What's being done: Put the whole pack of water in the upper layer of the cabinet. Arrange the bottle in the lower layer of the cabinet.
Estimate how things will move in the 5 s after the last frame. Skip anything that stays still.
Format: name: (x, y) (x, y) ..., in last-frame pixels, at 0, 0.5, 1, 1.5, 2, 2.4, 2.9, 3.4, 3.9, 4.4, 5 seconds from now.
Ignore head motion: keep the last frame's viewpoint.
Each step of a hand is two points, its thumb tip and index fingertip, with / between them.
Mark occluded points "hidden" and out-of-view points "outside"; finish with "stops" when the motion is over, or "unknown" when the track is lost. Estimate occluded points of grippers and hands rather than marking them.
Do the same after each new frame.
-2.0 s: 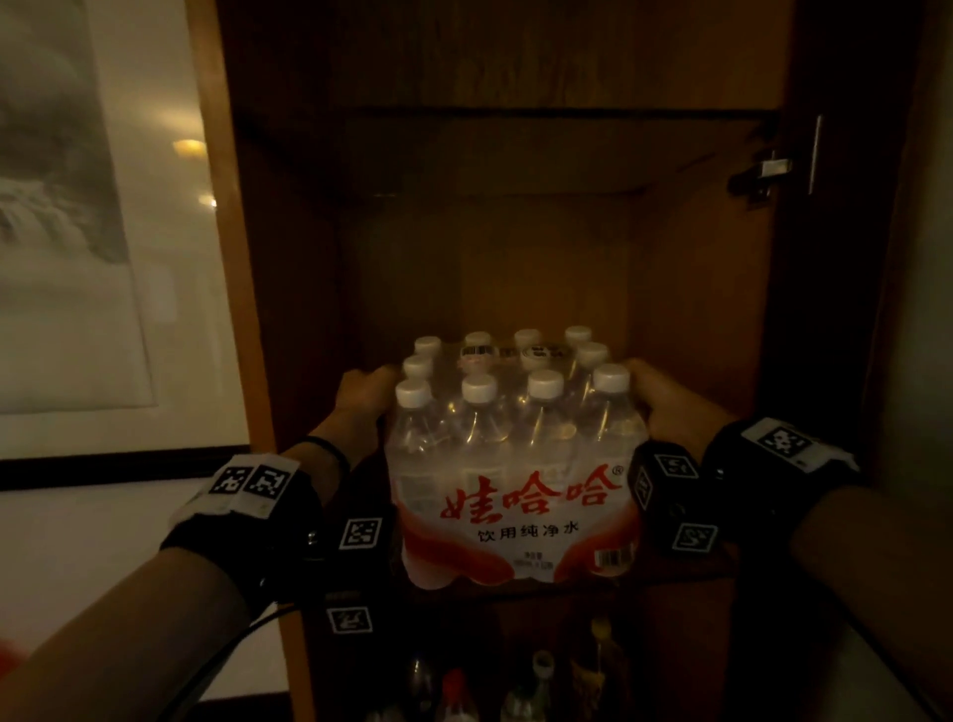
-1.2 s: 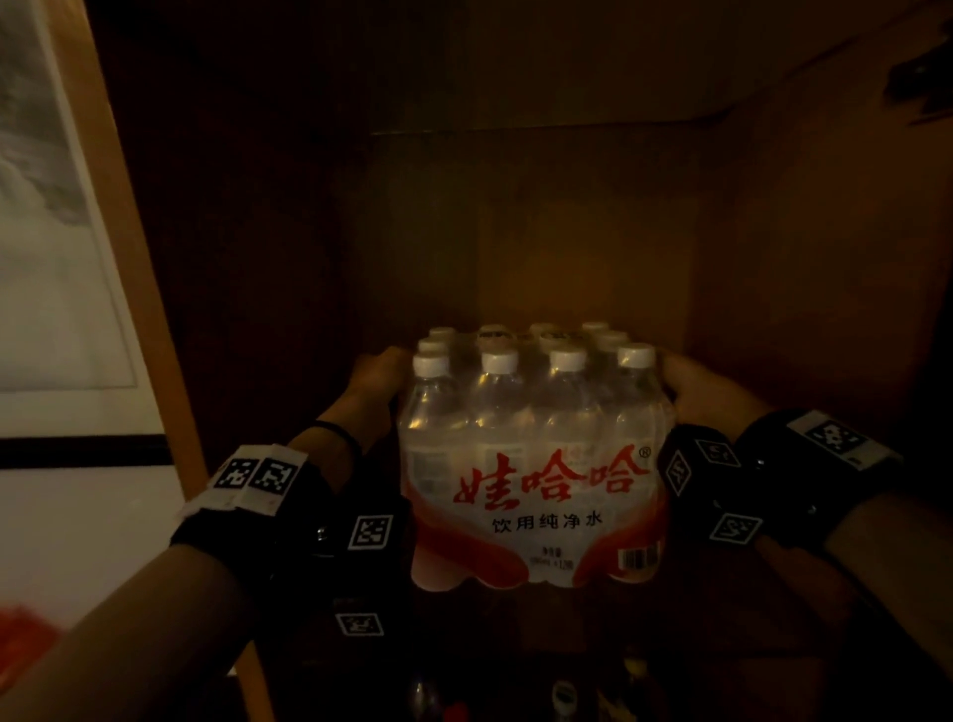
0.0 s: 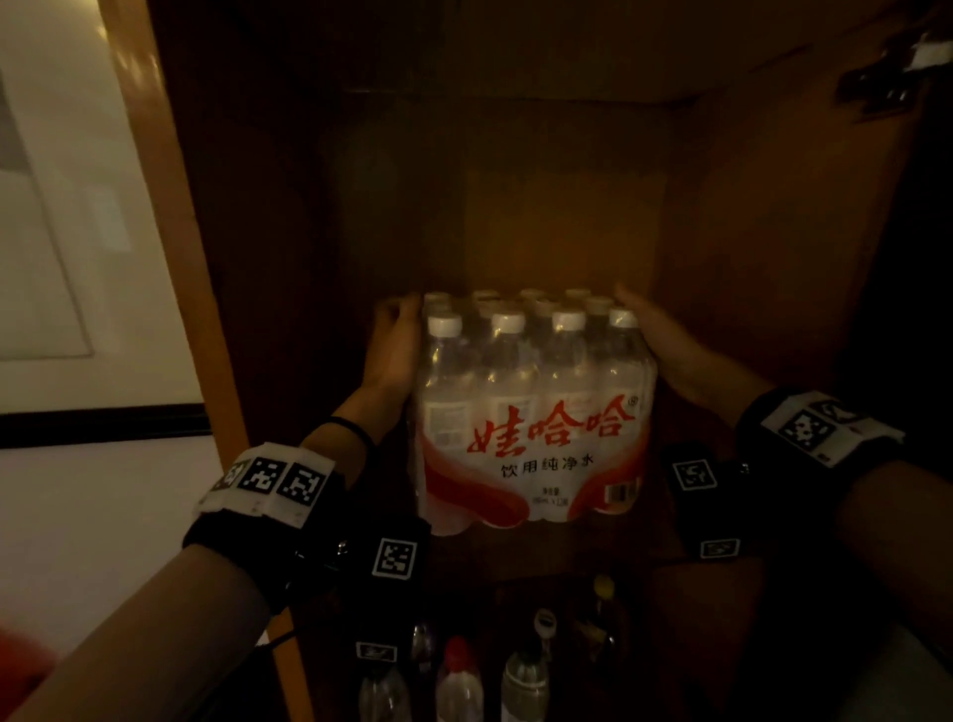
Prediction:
shrink-wrapped pack of water bottles: (532, 412) (530, 406) (534, 412) (528, 466) stops
green-capped water bottle: (383, 697) (383, 697) (383, 697) hidden hidden hidden (400, 711) outside outside (360, 716) (360, 716)
blue-capped clear bottle: (421, 645) (421, 645) (421, 645) (421, 645) (421, 645) (421, 645) (414, 646) (396, 650) (395, 631) (386, 656) (386, 656)
red-capped water bottle: (459, 686) (459, 686) (459, 686) (459, 686) (459, 686) (459, 686) (459, 686) (459, 686) (459, 686) (464, 721) (431, 721)
green-capped water bottle: (524, 685) (524, 685) (524, 685) (524, 685) (524, 685) (524, 685) hidden hidden hidden (523, 694) (501, 685)
left hand: (423, 294)/(422, 304) (439, 323)/(462, 330) (436, 573)/(451, 561) (422, 712)/(424, 681) (407, 687)/(384, 637) (392, 662)/(382, 631) (389, 673)/(386, 643) (379, 686)/(375, 653) (391, 687)/(384, 640) (474, 662)/(481, 641) (434, 670)/(433, 664)
right hand: (612, 282)/(582, 315) (614, 350)/(618, 335) (594, 548)/(585, 517) outside/(480, 714) (446, 667)/(452, 620) (427, 651)/(430, 602) (408, 626)/(407, 601) (386, 629)/(377, 615) (393, 633)/(385, 613) (510, 632)/(511, 621) (486, 647)/(480, 629)

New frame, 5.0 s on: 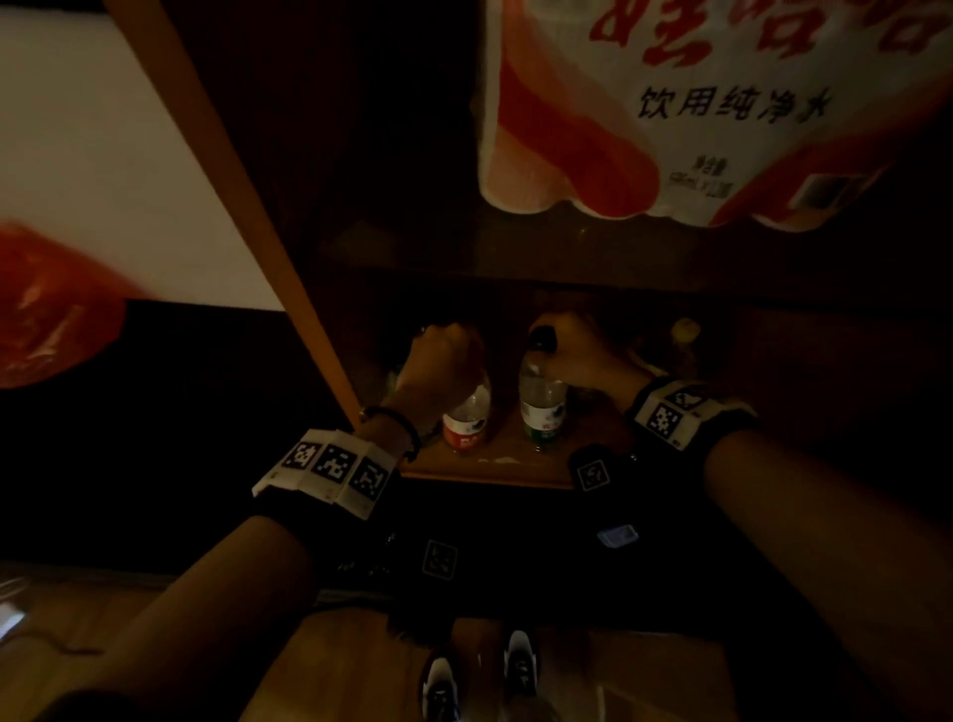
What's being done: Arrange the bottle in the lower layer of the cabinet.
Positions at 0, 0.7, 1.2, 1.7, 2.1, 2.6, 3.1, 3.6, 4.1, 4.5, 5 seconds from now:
green-capped water bottle: (542, 392) (480, 358) hidden hidden hidden hidden (480, 343) stops
small white-capped bottle: (600, 381) (600, 381) (600, 381) (588, 381) (540, 401) (506, 404) stops
yellow-capped drink bottle: (673, 350) (673, 350) (673, 350) (673, 350) (673, 350) (673, 350) (656, 369) (602, 364) (538, 359) stops
left hand: (476, 366)/(476, 360) (453, 361)/(457, 361) (481, 367)/(479, 334) (497, 375)/(493, 321) (492, 382)/(487, 320) (486, 388)/(488, 323) (568, 371)/(575, 331) (521, 362)/(549, 335) (483, 367)/(479, 301) (482, 397)/(480, 311) (492, 391)/(511, 343)
right hand: (535, 357)/(531, 341) (469, 330)/(458, 316) (534, 300)/(525, 272) (585, 364)/(603, 347) (537, 386)/(542, 370) (499, 398)/(507, 372) (649, 352)/(646, 359) (611, 338)/(620, 322) (537, 342)/(536, 320) (544, 349)/(560, 323) (567, 415)/(564, 388)

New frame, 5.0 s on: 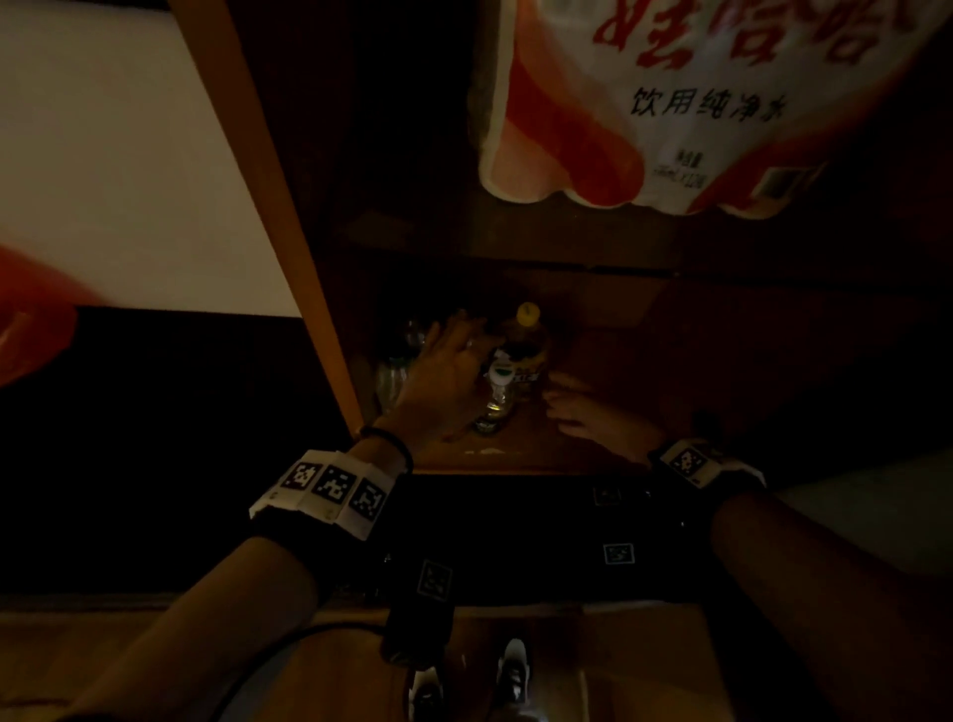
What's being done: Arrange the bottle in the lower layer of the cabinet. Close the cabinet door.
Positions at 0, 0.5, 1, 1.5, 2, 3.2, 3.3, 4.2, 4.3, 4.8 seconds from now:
wood-framed glass cabinet door: (879, 387) (879, 387) (879, 387) (879, 387) outside outside outside (662, 188) (647, 175) (618, 178)
left hand: (485, 380)/(500, 333) (569, 464)/(589, 445) outside/(828, 720) outside unknown
right hand: (555, 399)/(550, 376) (613, 515)/(600, 507) outside/(671, 713) outside outside outside outside (424, 431)/(456, 415) (433, 399)/(454, 384) (435, 333)/(453, 340)

